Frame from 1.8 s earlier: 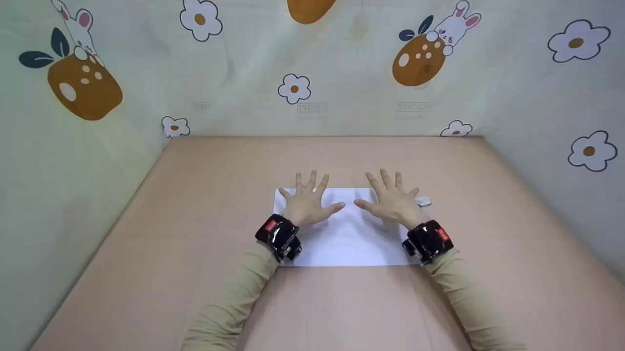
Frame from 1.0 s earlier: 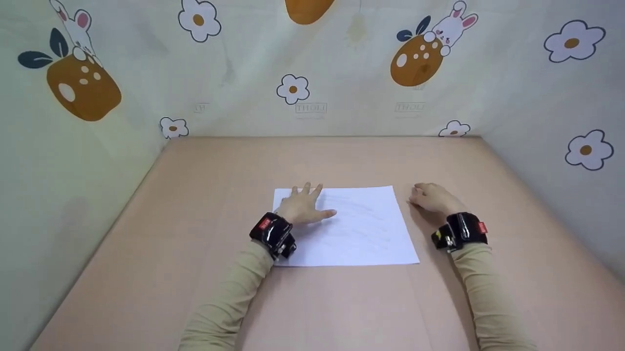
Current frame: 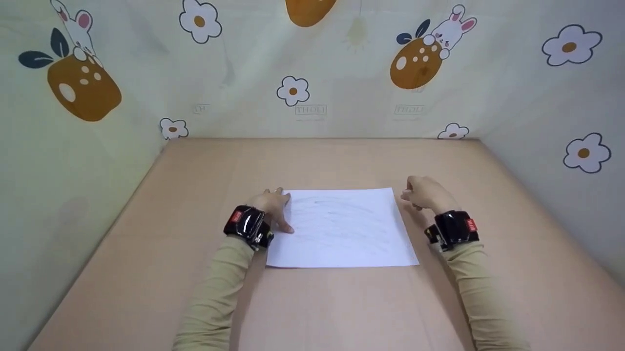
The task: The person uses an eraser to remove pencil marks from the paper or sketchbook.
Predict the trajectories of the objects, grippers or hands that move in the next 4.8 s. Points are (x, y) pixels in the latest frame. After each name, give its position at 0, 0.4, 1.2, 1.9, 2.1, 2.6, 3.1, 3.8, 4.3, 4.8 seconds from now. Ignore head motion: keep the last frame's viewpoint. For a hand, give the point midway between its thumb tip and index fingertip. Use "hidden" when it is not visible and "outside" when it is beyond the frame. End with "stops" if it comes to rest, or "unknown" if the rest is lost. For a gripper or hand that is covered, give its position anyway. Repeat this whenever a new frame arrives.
small white eraser: (408, 192) (374, 199) (373, 198) (366, 196) (375, 199) hidden hidden (368, 196) hidden hidden
right hand: (401, 199) (368, 207) (372, 210) (366, 209) (372, 212) (372, 213) (374, 213) (370, 211) (377, 214) (381, 216)

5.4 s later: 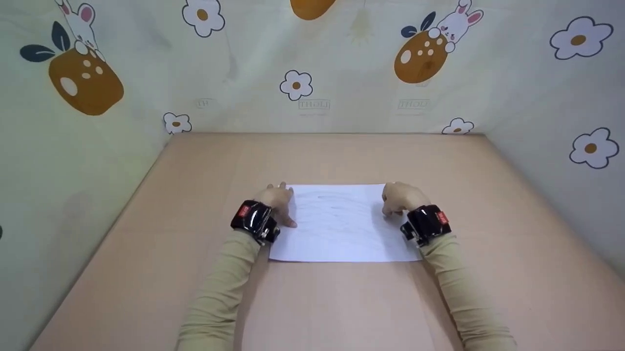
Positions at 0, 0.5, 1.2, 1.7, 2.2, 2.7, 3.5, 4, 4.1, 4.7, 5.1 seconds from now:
right hand: (386, 214) (387, 214) (371, 210) (373, 211) (377, 212) (380, 213) (372, 212) (377, 213) (380, 215) (375, 215) (386, 216)

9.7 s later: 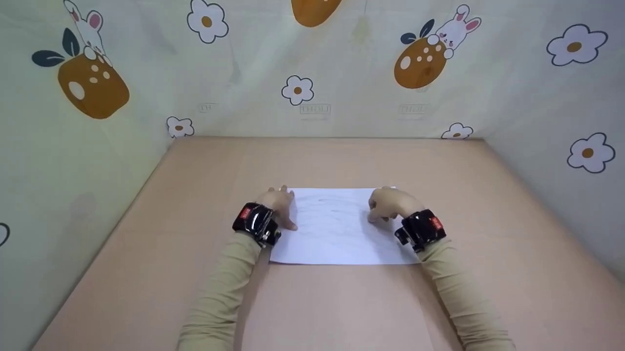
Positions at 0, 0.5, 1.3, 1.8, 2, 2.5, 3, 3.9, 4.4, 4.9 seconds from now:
right hand: (374, 221) (377, 220) (385, 227) (383, 225) (385, 226) (389, 227) (390, 229) (376, 225) (378, 224) (384, 226)

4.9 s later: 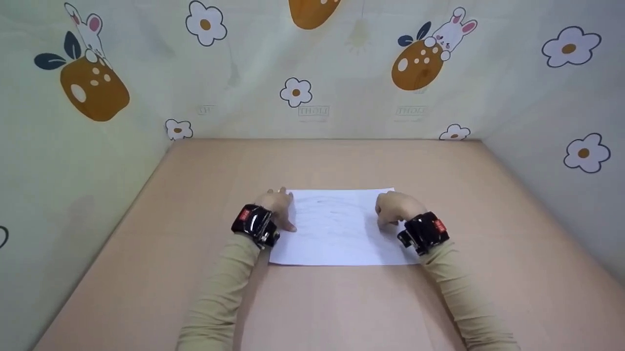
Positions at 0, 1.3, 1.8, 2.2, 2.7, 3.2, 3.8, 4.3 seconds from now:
small white eraser: hidden hidden hidden hidden hidden hidden (379, 203) (370, 217)
right hand: (382, 227) (381, 229) (382, 229) (388, 230) (386, 230) (385, 231) (371, 223) (362, 224)

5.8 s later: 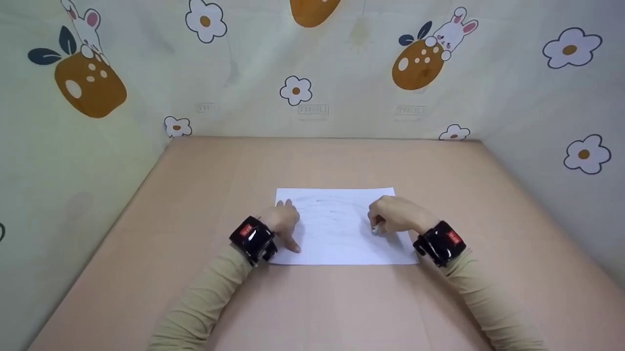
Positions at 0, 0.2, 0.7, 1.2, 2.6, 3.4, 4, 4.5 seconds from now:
small white eraser: (376, 227) (392, 237) (389, 239) (378, 235) (376, 231) (378, 238) (362, 226) (360, 232)
right hand: (377, 235) (387, 241) (383, 242) (374, 239) (372, 236) (375, 238) (365, 234) (362, 237)

